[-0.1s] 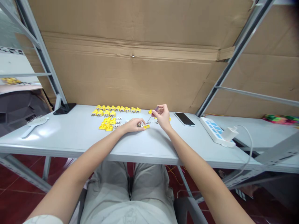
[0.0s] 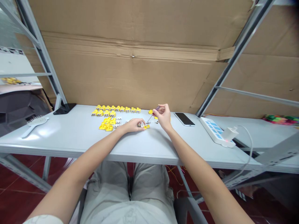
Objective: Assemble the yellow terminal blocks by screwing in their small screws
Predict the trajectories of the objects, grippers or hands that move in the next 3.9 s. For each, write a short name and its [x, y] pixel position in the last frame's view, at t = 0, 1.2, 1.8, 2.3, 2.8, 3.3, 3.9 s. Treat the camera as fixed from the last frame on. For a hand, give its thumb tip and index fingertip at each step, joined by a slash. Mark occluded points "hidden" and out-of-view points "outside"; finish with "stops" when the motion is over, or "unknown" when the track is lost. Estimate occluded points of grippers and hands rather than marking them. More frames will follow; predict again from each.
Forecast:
right hand: [153, 110]/[159, 107] [150, 111]/[155, 106] [148, 112]/[152, 107] [148, 111]/[151, 106] [148, 111]/[153, 108] stops

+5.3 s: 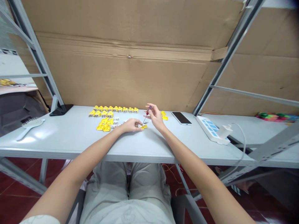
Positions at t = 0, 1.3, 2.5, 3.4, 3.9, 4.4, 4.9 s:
yellow terminal block cover: hidden hidden [148, 112] [145, 111] [142, 121] [142, 117] [143, 115]
left hand: [143, 130]/[143, 126] [143, 130]/[143, 126] [142, 130]/[143, 126] [142, 126]/[140, 123] [140, 123]/[141, 120] [138, 119]/[137, 115] [140, 121]/[141, 113]
right hand: [148, 109]/[148, 105] [147, 110]/[151, 107] [148, 112]/[146, 112] [147, 112]/[146, 109] [145, 119]/[145, 115] [143, 119]/[142, 116] [142, 118]/[142, 116]

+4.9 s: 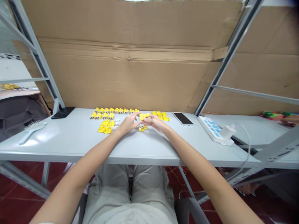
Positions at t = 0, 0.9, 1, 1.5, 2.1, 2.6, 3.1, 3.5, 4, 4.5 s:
small purple and red screwdriver: hidden hidden hidden hidden [167, 129] [168, 126] [167, 114] [166, 113] [167, 113] [158, 113]
yellow terminal block cover: [144, 116] [143, 126] [143, 126] [143, 122] [143, 128] stops
left hand: [141, 122]/[141, 114] [143, 130]/[142, 127] [143, 130]/[141, 127] [145, 125]/[143, 122] [142, 126]/[141, 127] [141, 126]/[140, 127] [142, 126]/[139, 127] [141, 126]/[139, 127] [142, 125]/[139, 127] [144, 132]/[143, 127]
right hand: [143, 119]/[143, 118] [146, 126]/[146, 127] [146, 126]/[146, 126] [144, 120]/[145, 123] [157, 121]/[157, 121] [163, 125]/[163, 123] [168, 109]/[169, 106] [167, 110]/[168, 106] [168, 108]/[169, 105] [159, 107]/[161, 106]

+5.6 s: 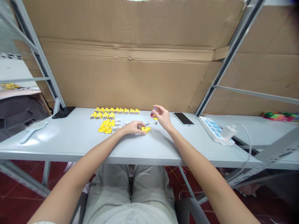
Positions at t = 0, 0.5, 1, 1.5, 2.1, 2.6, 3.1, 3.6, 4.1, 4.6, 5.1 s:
right hand: [151, 111]/[152, 107] [152, 110]/[153, 108] [149, 111]/[151, 106] [145, 112]/[146, 108] [147, 111]/[147, 107] [147, 111]/[146, 106] [148, 112]/[147, 108] [146, 113]/[149, 109] [147, 112]/[146, 109] [147, 113]/[147, 109] [148, 112]/[149, 108]

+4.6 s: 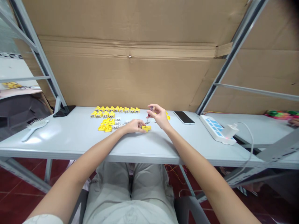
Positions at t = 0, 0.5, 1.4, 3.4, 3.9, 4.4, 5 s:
small purple and red screwdriver: [149, 116] [148, 114] [152, 114] hidden hidden hidden [170, 125]
yellow terminal block with white insert: [146, 129] [146, 129] [146, 128] [119, 114] stops
yellow terminal block base: hidden hidden hidden [108, 129] [111, 138] [137, 132] [143, 132]
yellow terminal block base: hidden hidden hidden [102, 129] [108, 138] [135, 134] [130, 133]
left hand: [146, 133]/[146, 127] [146, 132]/[145, 127] [146, 133]/[146, 126] [111, 126]/[109, 126] [112, 139]/[113, 139] [136, 137]/[137, 136] [133, 134]/[133, 135]
right hand: [147, 111]/[147, 107] [148, 110]/[149, 106] [149, 108]/[153, 105] unknown

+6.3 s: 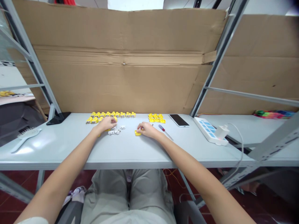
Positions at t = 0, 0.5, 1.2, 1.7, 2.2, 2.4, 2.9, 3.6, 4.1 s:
yellow terminal block base: [138, 133] [138, 133] [139, 132] [139, 132] [138, 131] [138, 132] [138, 132] [140, 127] [139, 126]
small white terminal insert: [114, 124] [116, 125] [133, 128] [133, 132] [133, 131] [134, 128] [135, 130] [137, 125] [137, 123]
left hand: [116, 125]/[116, 124] [118, 126]/[118, 126] [135, 129]/[134, 128] [133, 130]/[135, 127] [134, 135]/[135, 131] [135, 132]/[136, 128] [136, 134]/[136, 130] [139, 129]/[139, 123] [141, 124]/[139, 125]
right hand: [137, 131]/[137, 131] [137, 131]/[137, 131] [143, 134]/[140, 132] [143, 133]/[140, 131] [142, 133]/[140, 131] [142, 133]/[139, 131] [141, 133]/[138, 131] [138, 125]/[138, 125] [136, 124]/[137, 123]

